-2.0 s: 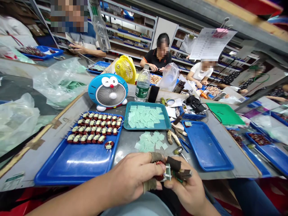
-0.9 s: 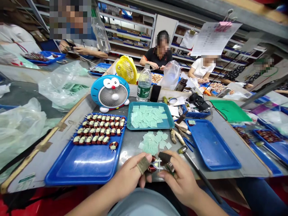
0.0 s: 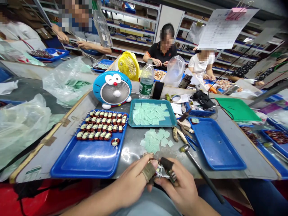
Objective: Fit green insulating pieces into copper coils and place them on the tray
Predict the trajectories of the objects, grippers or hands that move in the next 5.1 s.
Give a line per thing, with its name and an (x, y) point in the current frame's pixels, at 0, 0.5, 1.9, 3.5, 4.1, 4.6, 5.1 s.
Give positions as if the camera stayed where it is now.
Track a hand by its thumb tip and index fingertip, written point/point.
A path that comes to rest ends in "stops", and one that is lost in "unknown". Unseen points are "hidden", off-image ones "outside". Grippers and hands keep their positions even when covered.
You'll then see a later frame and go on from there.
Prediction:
copper coil with green insulating piece: (156, 168) (154, 170) (157, 166) (145, 146) (145, 149) stops
pliers with taped handles: (171, 173) (167, 175) (173, 169) hidden (158, 157) (157, 158) hidden
left hand: (156, 163)/(157, 170) (155, 163)/(156, 173) (156, 160)/(156, 171) (145, 142)/(150, 146) (147, 151)/(150, 146) (148, 152)/(150, 156) (146, 149)/(149, 153)

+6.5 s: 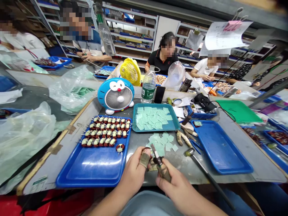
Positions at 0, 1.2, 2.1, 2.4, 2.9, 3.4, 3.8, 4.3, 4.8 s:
copper coil with green insulating piece: (148, 154) (139, 148) (148, 152) (154, 154) (150, 151) (151, 150) (152, 153) stops
pliers with taped handles: (159, 162) (154, 158) (163, 150) (169, 149) (167, 144) (164, 148) (164, 151) (164, 149) (162, 149)
left hand: (149, 151)/(151, 157) (142, 147)/(143, 149) (147, 151)/(150, 144) (149, 154)/(151, 144) (152, 153)/(149, 145) (152, 156)/(150, 148) (152, 158)/(153, 147) (151, 156)/(149, 146) (151, 158)/(150, 148)
right hand: (158, 182)/(155, 171) (152, 165)/(150, 158) (154, 151)/(155, 152) (160, 152)/(160, 149) (157, 151)/(158, 141) (158, 148)/(158, 147) (158, 152)/(160, 151) (156, 150)/(157, 148) (154, 150)/(157, 149)

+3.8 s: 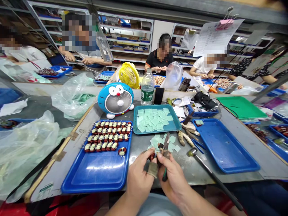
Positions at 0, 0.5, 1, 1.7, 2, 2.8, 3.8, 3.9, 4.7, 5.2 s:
copper coil with green insulating piece: (153, 156) (152, 155) (152, 156) (152, 158) (150, 156) (153, 159) (152, 160) (152, 160) (146, 157) (146, 160)
pliers with taped handles: (165, 153) (164, 152) (163, 151) (164, 149) (161, 150) (167, 164) (165, 166) (166, 166) (160, 165) (160, 167)
left hand: (154, 161)/(154, 150) (152, 159)/(150, 149) (152, 161)/(151, 150) (150, 157)/(149, 146) (150, 155)/(152, 147) (157, 163)/(155, 156) (156, 163)/(155, 170) (157, 163)/(157, 170) (149, 159)/(151, 165) (149, 161)/(149, 168)
right hand: (159, 154)/(161, 154) (156, 152)/(158, 150) (155, 153)/(158, 151) (157, 154)/(158, 147) (159, 156)/(157, 148) (164, 175)/(162, 163) (163, 184)/(160, 174) (164, 185)/(161, 175) (157, 182)/(154, 171) (157, 179)/(156, 173)

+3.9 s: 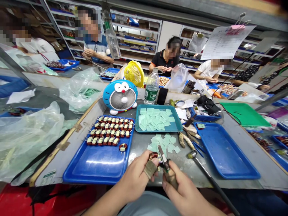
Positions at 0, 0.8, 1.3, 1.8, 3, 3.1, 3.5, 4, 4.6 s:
copper coil with green insulating piece: (153, 157) (148, 154) (147, 156) (147, 156) (145, 154) (142, 147) (135, 140) (151, 156) (146, 150)
pliers with taped handles: (166, 164) (161, 163) (160, 165) (160, 163) (161, 162) (171, 158) (169, 166) (168, 148) (168, 157)
left hand: (158, 160)/(157, 167) (150, 156)/(151, 162) (150, 157)/(150, 165) (150, 157)/(150, 167) (150, 156)/(150, 163) (144, 148)/(148, 158) (131, 136)/(143, 142) (146, 148)/(157, 166) (150, 152)/(152, 155)
right hand: (163, 182)/(161, 173) (157, 179)/(154, 168) (157, 176)/(155, 170) (158, 176)/(156, 173) (163, 169)/(161, 167) (166, 165)/(167, 165) (164, 177)/(166, 164) (161, 161)/(158, 146) (163, 164)/(161, 158)

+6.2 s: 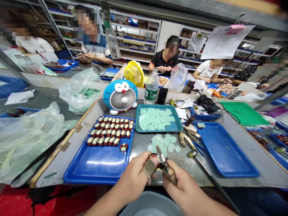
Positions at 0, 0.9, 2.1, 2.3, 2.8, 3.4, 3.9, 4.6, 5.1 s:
copper coil with green insulating piece: (153, 159) (149, 154) (134, 138) (136, 138) (152, 155) (149, 148) (152, 152) (148, 151) (147, 153)
pliers with taped handles: (165, 164) (161, 163) (172, 161) (173, 159) (167, 145) (162, 157) (165, 157) (161, 157) (159, 159)
left hand: (157, 159)/(156, 169) (152, 153)/(151, 162) (131, 134)/(141, 138) (132, 133)/(143, 137) (150, 148)/(161, 160) (152, 151)/(153, 154) (156, 153)/(156, 161) (150, 152)/(151, 159) (148, 155)/(150, 161)
right hand: (162, 181)/(159, 176) (160, 174)/(156, 169) (168, 167)/(169, 161) (170, 166)/(171, 162) (159, 154)/(157, 146) (160, 163)/(157, 157) (161, 169)/(159, 166) (158, 168)/(157, 166) (156, 173)/(153, 170)

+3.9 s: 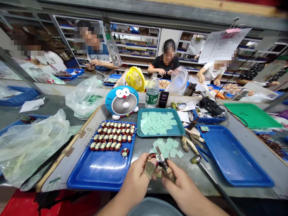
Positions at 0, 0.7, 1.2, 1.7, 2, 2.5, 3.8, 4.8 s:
copper coil with green insulating piece: (152, 158) (148, 158) (146, 160) (143, 159) (144, 157) (142, 156) (153, 153) (164, 153)
pliers with taped handles: (165, 164) (161, 164) (159, 166) (157, 168) (159, 165) (157, 161) (171, 150) (176, 151)
left hand: (155, 160)/(156, 168) (150, 159)/(151, 166) (147, 162)/(150, 167) (146, 164)/(147, 167) (148, 162)/(148, 164) (146, 160)/(147, 160) (151, 154)/(157, 152) (162, 153)/(167, 157)
right hand: (161, 177)/(159, 173) (157, 175)/(156, 174) (156, 181)/(152, 178) (156, 180)/(153, 175) (157, 174)/(156, 172) (159, 165)/(158, 164) (162, 158)/(161, 147) (168, 157)/(167, 146)

